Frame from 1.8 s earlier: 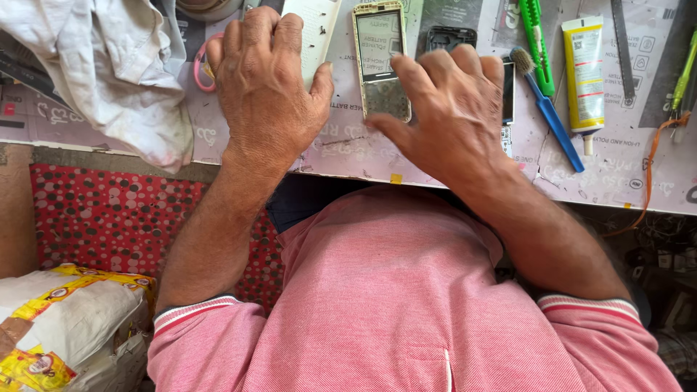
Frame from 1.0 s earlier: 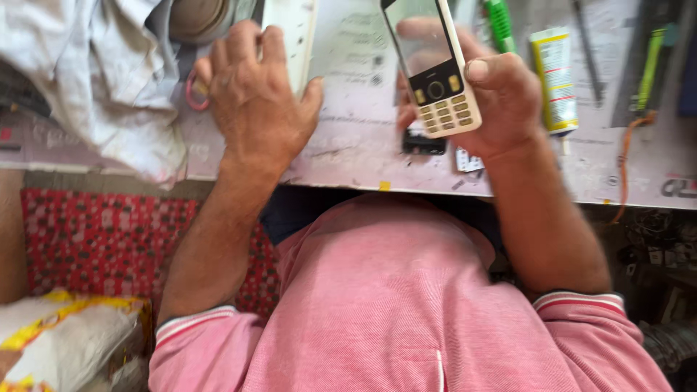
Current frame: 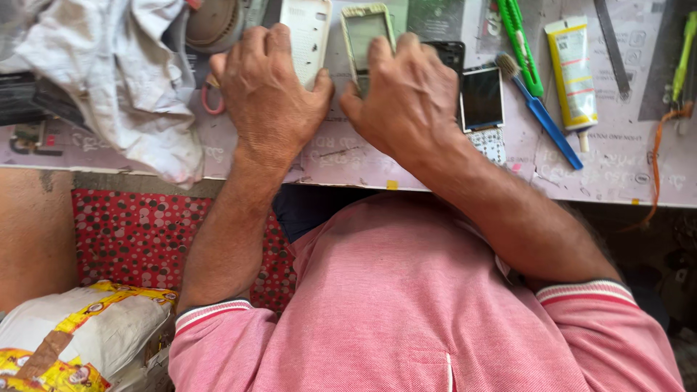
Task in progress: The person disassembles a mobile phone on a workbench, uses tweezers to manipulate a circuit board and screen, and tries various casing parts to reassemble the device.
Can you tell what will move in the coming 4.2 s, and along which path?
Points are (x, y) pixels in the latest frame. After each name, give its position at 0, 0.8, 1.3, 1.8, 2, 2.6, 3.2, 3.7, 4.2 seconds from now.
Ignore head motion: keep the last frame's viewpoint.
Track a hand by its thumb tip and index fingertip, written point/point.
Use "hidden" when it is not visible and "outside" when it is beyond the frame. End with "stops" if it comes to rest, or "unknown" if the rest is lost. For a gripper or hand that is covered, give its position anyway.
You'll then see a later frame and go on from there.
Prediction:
black plastic phone midframe: (449, 63) (418, 87) (411, 84) (411, 84) (411, 84) (411, 84) (411, 84) (416, 76) (422, 80)
phone circuit board with screen: (482, 114) (475, 92) (475, 120) (476, 122) (495, 124) (525, 106) (535, 100) (534, 98) (528, 99)
left hand: (323, 71)/(284, 35) (420, 151)/(419, 115) (419, 139)/(406, 95) (393, 108)/(393, 80) (388, 101)/(385, 72) (368, 87)/(372, 63) (444, 80)/(416, 11) (446, 72)/(450, 54) (442, 39)/(469, 52)
right hand: (344, 89)/(382, 48) (426, 150)/(425, 116) (455, 156)/(497, 116) (479, 146)/(496, 106) (517, 133)/(489, 104) (575, 107)/(510, 93) (580, 105)/(517, 92) (574, 99)/(518, 97) (571, 96)/(511, 93)

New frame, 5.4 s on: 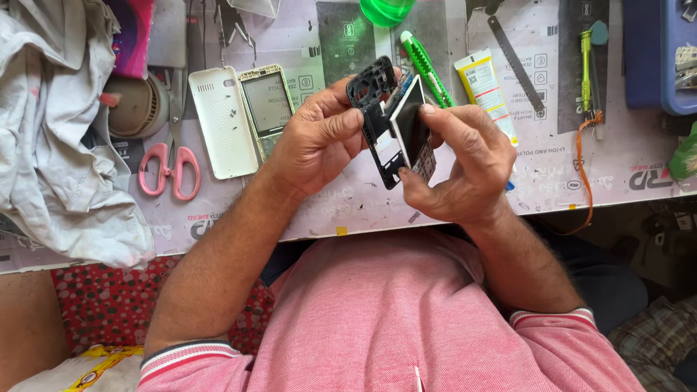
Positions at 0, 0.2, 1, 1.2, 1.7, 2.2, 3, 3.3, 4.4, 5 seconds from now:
black plastic phone midframe: (380, 122) (380, 122) (373, 119) (372, 119) (374, 119) (375, 133) (374, 136) (374, 137) (372, 132) (372, 123)
phone circuit board with screen: (411, 128) (441, 115) (450, 113) (462, 108) (462, 108) (398, 124) (397, 129) (398, 129) (394, 122) (397, 108)
left hand: (356, 115)/(386, 78) (350, 112)/(386, 77) (338, 94)/(381, 68) (341, 94)/(383, 64) (345, 101)/(384, 75) (366, 141)/(390, 87) (366, 149)/(387, 88) (368, 149)/(388, 89) (370, 145)/(389, 86) (389, 144)/(395, 73)
right hand: (409, 161)/(433, 112) (441, 145)/(447, 86) (469, 138)/(450, 80) (505, 123)/(452, 94) (503, 128)/(448, 104) (392, 152)/(412, 106) (395, 156)/(411, 110) (394, 155)/(414, 111) (392, 157)/(404, 106) (389, 141)/(405, 94)

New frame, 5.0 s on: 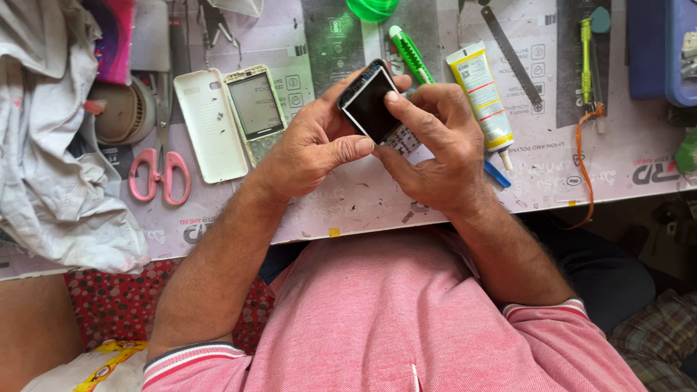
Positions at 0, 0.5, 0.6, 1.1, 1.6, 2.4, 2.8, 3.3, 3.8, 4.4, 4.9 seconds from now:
black plastic phone midframe: (359, 125) (358, 135) (353, 132) (337, 135) (343, 129) (352, 116) (349, 109) (344, 99) (343, 99) (340, 98) (350, 93)
phone circuit board with screen: (381, 111) (370, 111) (368, 114) (353, 116) (363, 115) (376, 110) (373, 103) (367, 91) (364, 89) (361, 84) (372, 82)
left hand: (373, 149)/(379, 74) (367, 129)/(367, 88) (363, 122)/(367, 89) (335, 114)/(353, 91) (360, 128)/(359, 96) (369, 134)/(373, 105) (363, 130)/(369, 97) (361, 121)/(357, 83) (363, 123)/(356, 74) (361, 117)/(352, 60) (368, 119)/(361, 62)
right hand: (376, 144)/(388, 96) (355, 139)/(382, 92) (355, 144)/(380, 94) (392, 137)/(397, 103) (386, 142)/(396, 99) (393, 136)/(378, 123) (395, 133)/(377, 120) (374, 153)/(409, 64) (373, 149)/(388, 80) (381, 156)/(389, 94) (414, 167)/(424, 156)

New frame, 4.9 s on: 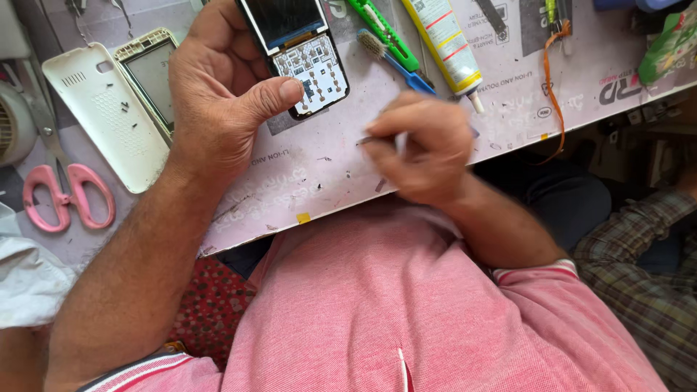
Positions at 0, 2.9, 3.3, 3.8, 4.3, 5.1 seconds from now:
black plastic phone midframe: (268, 57) (313, 38) (301, 54) (293, 67) (297, 71) (297, 74)
phone circuit board with screen: (294, 37) (336, 16) (328, 44) (319, 56) (323, 60) (326, 62)
metal tweezers: hidden hidden (437, 148) (428, 151) (441, 154) (426, 157)
left hand: (298, 91)/(275, 9) (334, 85)/outside (331, 78)/(322, 34) (314, 84)/(310, 52) (317, 90)/(314, 53) (308, 95)/(316, 58)
right hand: (369, 137)/(379, 124) outside (398, 141)/(427, 121) (387, 151)/(415, 132) (403, 165)/(431, 136) (392, 154)/(420, 145)

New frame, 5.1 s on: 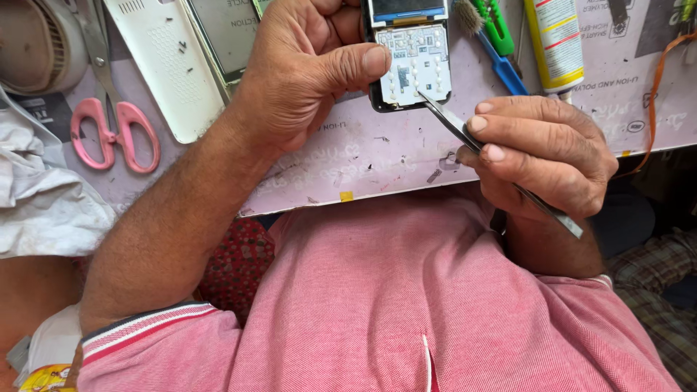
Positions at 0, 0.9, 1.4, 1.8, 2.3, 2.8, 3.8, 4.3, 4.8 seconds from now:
black plastic phone midframe: (368, 30) (368, 13) (364, 12) (364, 14) (365, 16) (368, 17) (371, 27) (373, 35) (372, 36)
phone circuit board with screen: (408, 22) (403, 6) (399, 3) (399, 4) (399, 6) (401, 8) (405, 21) (407, 31) (406, 32)
metal tweezers: (499, 163) (499, 153) (493, 150) (488, 149) (490, 147) (490, 143) (505, 131) (500, 132) (493, 140)
left hand: (379, 63)/(392, 12) (386, 59)/(389, 10) (380, 53)/(386, 0) (381, 52)/(383, 1) (382, 55)/(384, 1) (383, 56)/(388, 3) (388, 75)/(395, 15) (395, 87)/(395, 28) (394, 88)/(395, 27)
right hand: (456, 149)/(497, 149) (457, 147)/(498, 137) (444, 151)/(486, 135) (443, 144)/(483, 132) (441, 140)/(483, 128) (438, 135)/(478, 122) (447, 130)/(474, 114) (442, 136)/(469, 115) (442, 143)/(465, 125)

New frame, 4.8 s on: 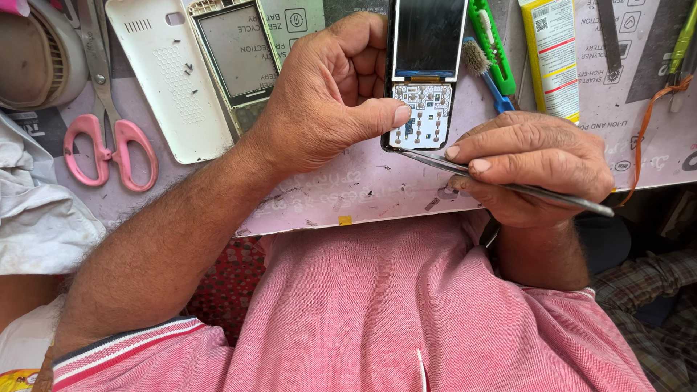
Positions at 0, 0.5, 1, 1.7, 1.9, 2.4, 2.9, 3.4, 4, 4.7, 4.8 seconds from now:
black plastic phone midframe: (390, 65) (386, 62) (386, 62) (387, 63) (385, 63) (384, 63) (389, 60) (394, 60) (391, 60) (399, 47) (407, 48)
phone circuit board with screen: (425, 65) (421, 62) (422, 61) (423, 62) (421, 62) (421, 63) (431, 61) (433, 64) (430, 61) (438, 50) (443, 58)
metal tweezers: (505, 182) (504, 202) (497, 194) (494, 193) (501, 194) (512, 193) (507, 118) (502, 113) (496, 110) (495, 110) (560, 102)
left hand: (408, 119)/(413, 58) (405, 112)/(410, 57) (406, 112)/(411, 53) (406, 113)/(411, 54) (406, 111)/(411, 54) (405, 112)/(410, 56) (413, 117)/(426, 44) (425, 114)/(434, 36) (427, 107)/(432, 18) (427, 104)/(416, 72) (428, 107)/(414, 81)
right hand: (454, 179)/(479, 164) (462, 189)/(488, 183) (449, 186)/(480, 177) (444, 183)/(474, 173) (456, 183)/(485, 174) (499, 189)/(503, 168) (441, 135)/(437, 96) (434, 133)/(441, 102) (429, 127)/(439, 98) (435, 126)/(446, 103) (466, 104)/(522, 41)

